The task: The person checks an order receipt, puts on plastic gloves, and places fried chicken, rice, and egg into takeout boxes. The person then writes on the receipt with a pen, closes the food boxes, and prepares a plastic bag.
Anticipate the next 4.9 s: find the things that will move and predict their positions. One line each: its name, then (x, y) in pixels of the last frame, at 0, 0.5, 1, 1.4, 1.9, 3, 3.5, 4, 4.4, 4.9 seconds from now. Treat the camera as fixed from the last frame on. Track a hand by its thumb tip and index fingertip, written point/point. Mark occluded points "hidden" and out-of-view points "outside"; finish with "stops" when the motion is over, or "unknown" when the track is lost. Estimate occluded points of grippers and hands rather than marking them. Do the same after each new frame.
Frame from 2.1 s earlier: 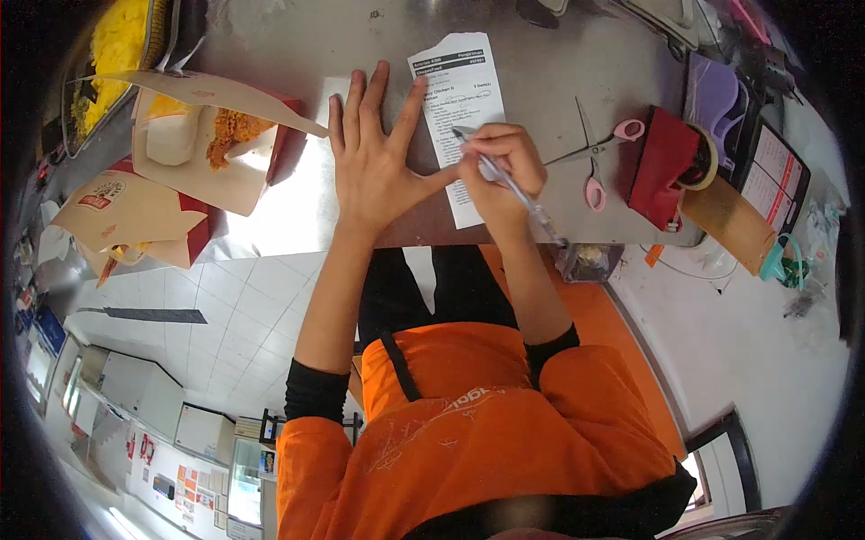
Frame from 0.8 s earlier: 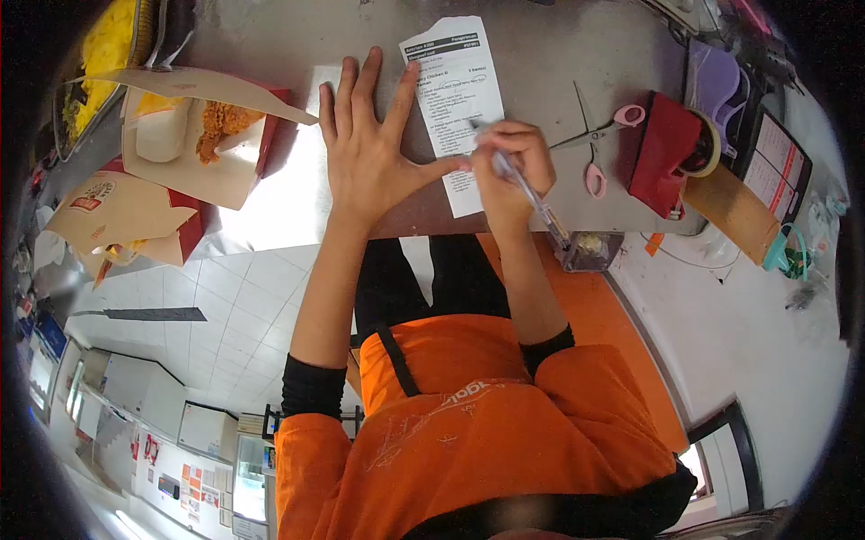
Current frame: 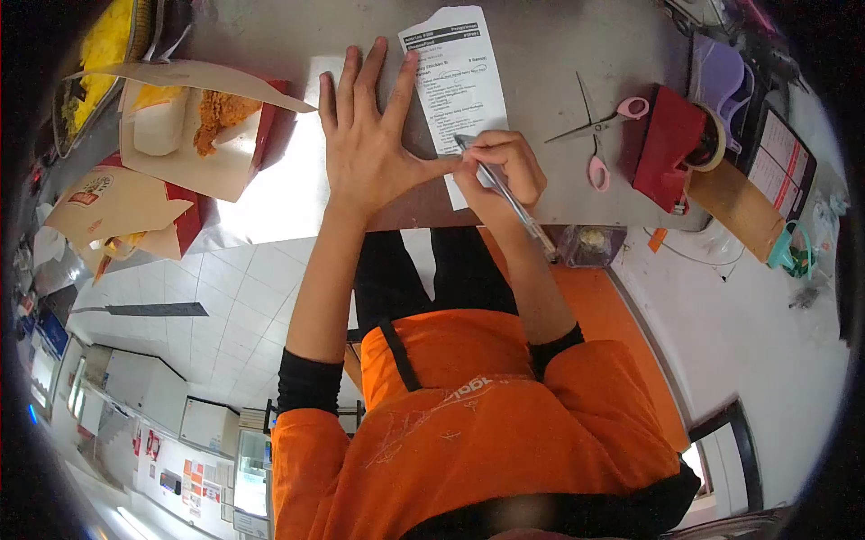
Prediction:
clear ballpoint pen: (506, 193) (499, 204) (516, 202) (505, 214) (524, 203) (529, 229) (520, 117) (477, 90) stops
red and cream takeout box: (200, 128) (200, 128) (200, 128) (200, 128) (200, 128) (200, 128) (200, 128) (200, 128) (169, 132) (220, 125)
left hand: (466, 165)/(424, 58) (466, 177)/(421, 58) (469, 176)/(425, 59) (466, 191)/(450, 75) (465, 196)/(451, 76) unknown
right hand: (462, 156)/(479, 150) (453, 175)/(468, 169) (473, 171)/(488, 167) (471, 177)/(483, 175) (492, 173)/(499, 169) (495, 191)/(507, 195) (495, 103)/(491, 81) (500, 84)/(466, 72) (207, 133)/(176, 79) (159, 147)/(124, 68)

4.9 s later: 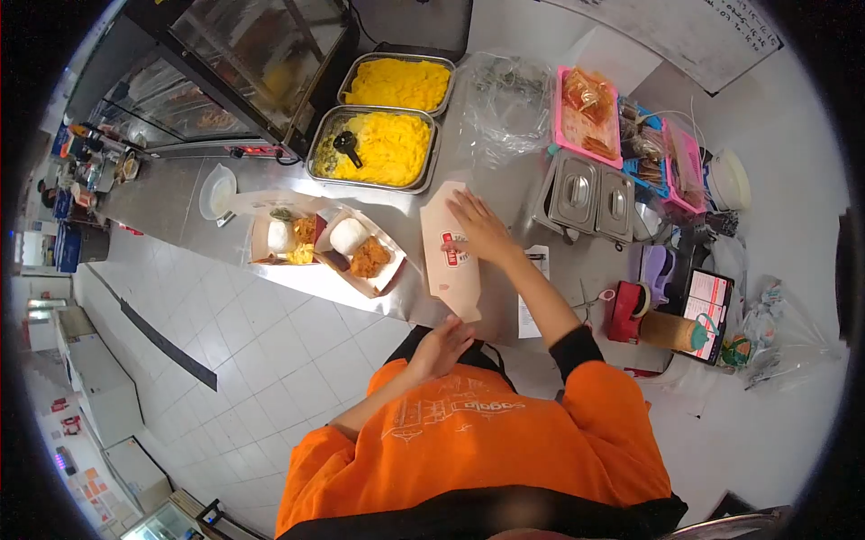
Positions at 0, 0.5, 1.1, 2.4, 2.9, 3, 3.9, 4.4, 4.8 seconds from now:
red and cream takeout box: (451, 252) (473, 300) (476, 295) (465, 301) (476, 301) (483, 301) (493, 307) stops
red and cream takeout box: (361, 251) (361, 251) (361, 251) (361, 251) (361, 251) (361, 251) (363, 267) (363, 272) (391, 278)
left hand: (444, 315)/(458, 315) (443, 304)/(443, 306) (456, 273)/(458, 253) (466, 316)/(454, 298) (471, 315)/(463, 310) (466, 315)/(461, 313) (339, 270)/(329, 261) (336, 298)/(353, 301) (345, 273)/(351, 263)
right hand: (449, 242)/(455, 204) (501, 300)/(513, 302) (522, 284)/(533, 276) (638, 336)/(632, 334) (573, 347)/(566, 349) (504, 322)/(500, 320) (399, 309)/(402, 282) (364, 255)/(377, 227) (429, 279)/(438, 275)

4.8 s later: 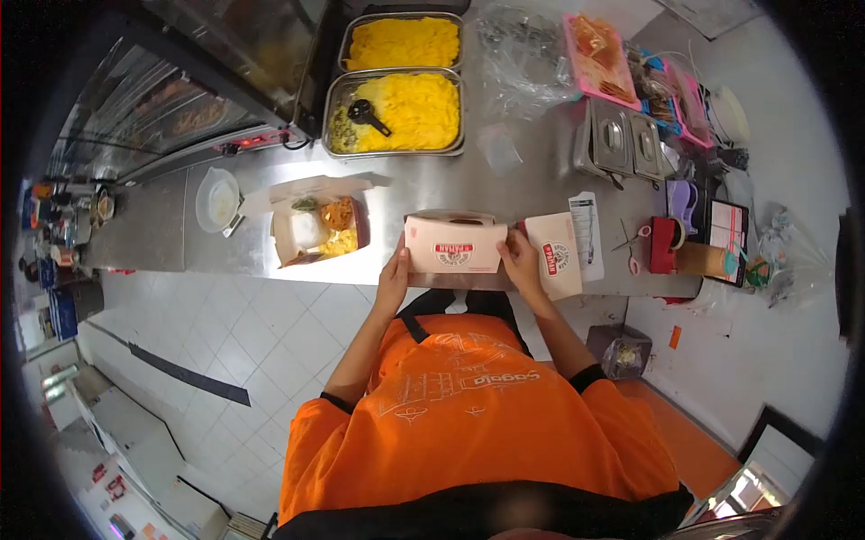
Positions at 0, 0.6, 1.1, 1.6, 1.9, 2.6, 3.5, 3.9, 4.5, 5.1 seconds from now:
red and cream takeout box: (454, 248) (450, 240) (455, 247) (544, 249) (545, 249) (551, 249) (561, 250) stops
red and cream takeout box: (318, 225) (318, 225) (318, 225) (318, 225) (318, 225) (318, 225) (318, 230) (383, 239) (396, 249) (394, 249)
left hand: (406, 253)/(404, 241) (421, 216)/(416, 211) (448, 245)/(439, 235) (548, 253)/(531, 231) (552, 256)/(540, 250) (534, 261)/(532, 257) (299, 270)/(295, 270) (351, 235)/(350, 222) (353, 269)/(353, 263) (355, 228)/(348, 223)
right hand: (495, 242)/(500, 236) (482, 211)/(490, 204) (471, 262)/(491, 227) (637, 257)/(630, 251) (676, 264)/(671, 264) (603, 261)/(596, 252) (370, 214)/(353, 191) (392, 265)/(392, 222) (428, 244)/(436, 237) (415, 216)/(424, 207)

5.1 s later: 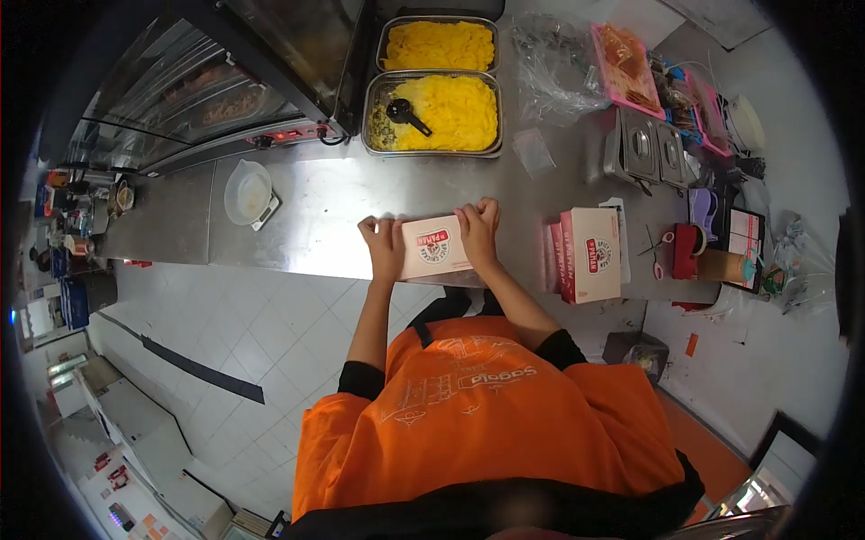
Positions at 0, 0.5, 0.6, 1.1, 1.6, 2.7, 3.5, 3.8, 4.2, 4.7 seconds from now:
white paper order receipt: (620, 236) (620, 236) (620, 236) (620, 236) (620, 236) (620, 236) (627, 257) (643, 282) (591, 251) (589, 251)
red and cream takeout box: (432, 247) (454, 245) (467, 241) (592, 253) (600, 254) stops
left hand: (395, 224)/(388, 219) (440, 249)/(433, 235) (457, 248)/(448, 233) (594, 262)/(566, 242) (604, 265)/(592, 250) (586, 263)/(581, 267) (654, 292)/(643, 296) (675, 282)/(668, 266) (633, 274)/(630, 244) (620, 273)/(621, 240)
right hand: (456, 214)/(465, 206) (459, 264)/(481, 231) (480, 262)/(502, 225) (684, 264)/(686, 256) (704, 279)/(696, 276) (570, 244)/(573, 220) (655, 288)/(656, 281) (705, 274)/(703, 272) (700, 285)/(693, 284) (663, 279)/(658, 274)

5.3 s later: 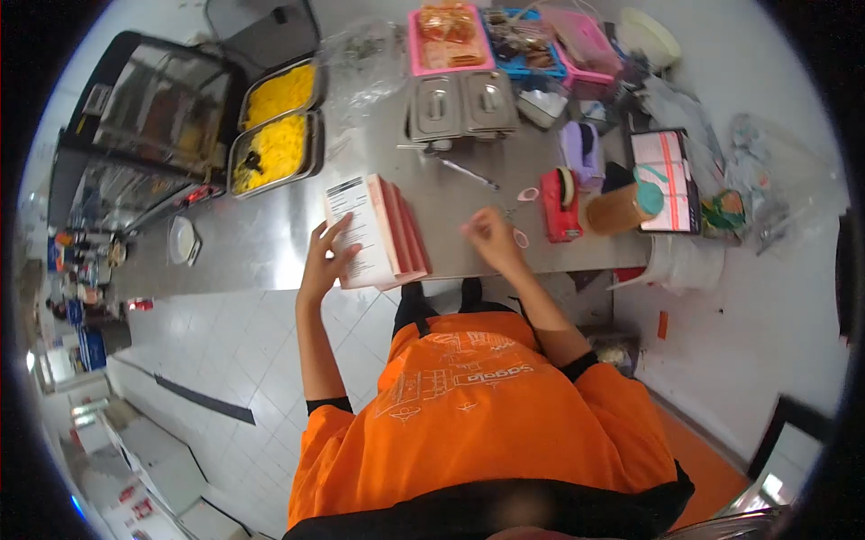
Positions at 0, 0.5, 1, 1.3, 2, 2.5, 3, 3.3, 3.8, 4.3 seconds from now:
left hand: (358, 248)/(348, 217) (364, 248)/(354, 219) (358, 265)/(339, 213) (355, 270)/(335, 210) (336, 162)/(325, 148) (525, 296)/(499, 243) (523, 297)/(493, 246) (523, 298)/(495, 244) (524, 297)/(497, 243) (550, 250)/(534, 256)
right hand: (466, 231)/(480, 227) (577, 224)/(571, 228) (476, 243)/(473, 246) (332, 245)/(346, 236) (687, 225)/(687, 211) (648, 185)/(650, 163) (659, 172)/(664, 156) (654, 169)/(656, 152) (655, 166)/(658, 151) (720, 197)/(725, 197)

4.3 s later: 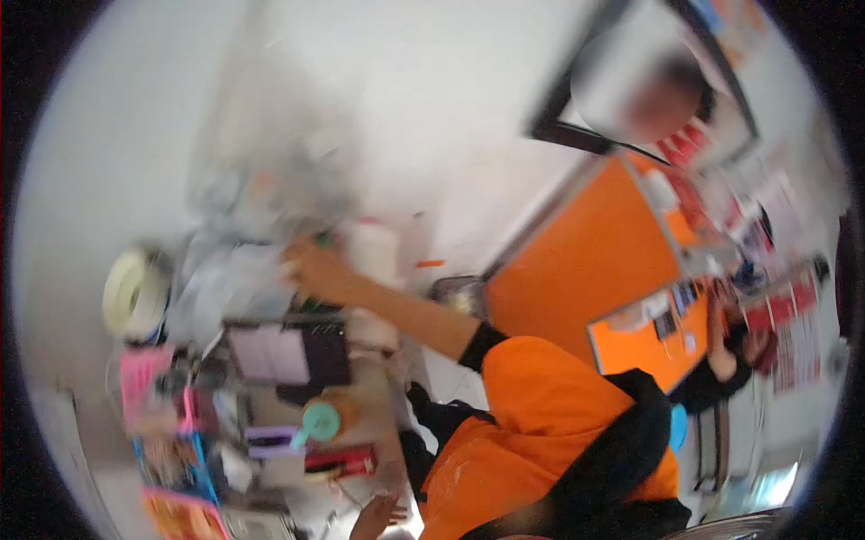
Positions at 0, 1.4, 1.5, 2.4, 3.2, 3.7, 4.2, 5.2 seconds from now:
translucent plastic bag: hidden hidden hidden (369, 256) (367, 258) (425, 236) (534, 262) (590, 433)
left hand: (393, 498)/(400, 502) (366, 294)/(351, 283) (365, 290)/(354, 281) (392, 286)/(379, 275) (395, 292)/(381, 266) (391, 293)/(382, 275) (477, 273)/(479, 268) (592, 432)/(585, 432)
right hand: (292, 286)/(291, 268) (449, 348)/(450, 346) (448, 347)/(450, 346) (401, 270)/(393, 268) (379, 263)/(369, 263) (429, 210)/(424, 205) (594, 242)/(582, 226) (614, 444)/(610, 432)

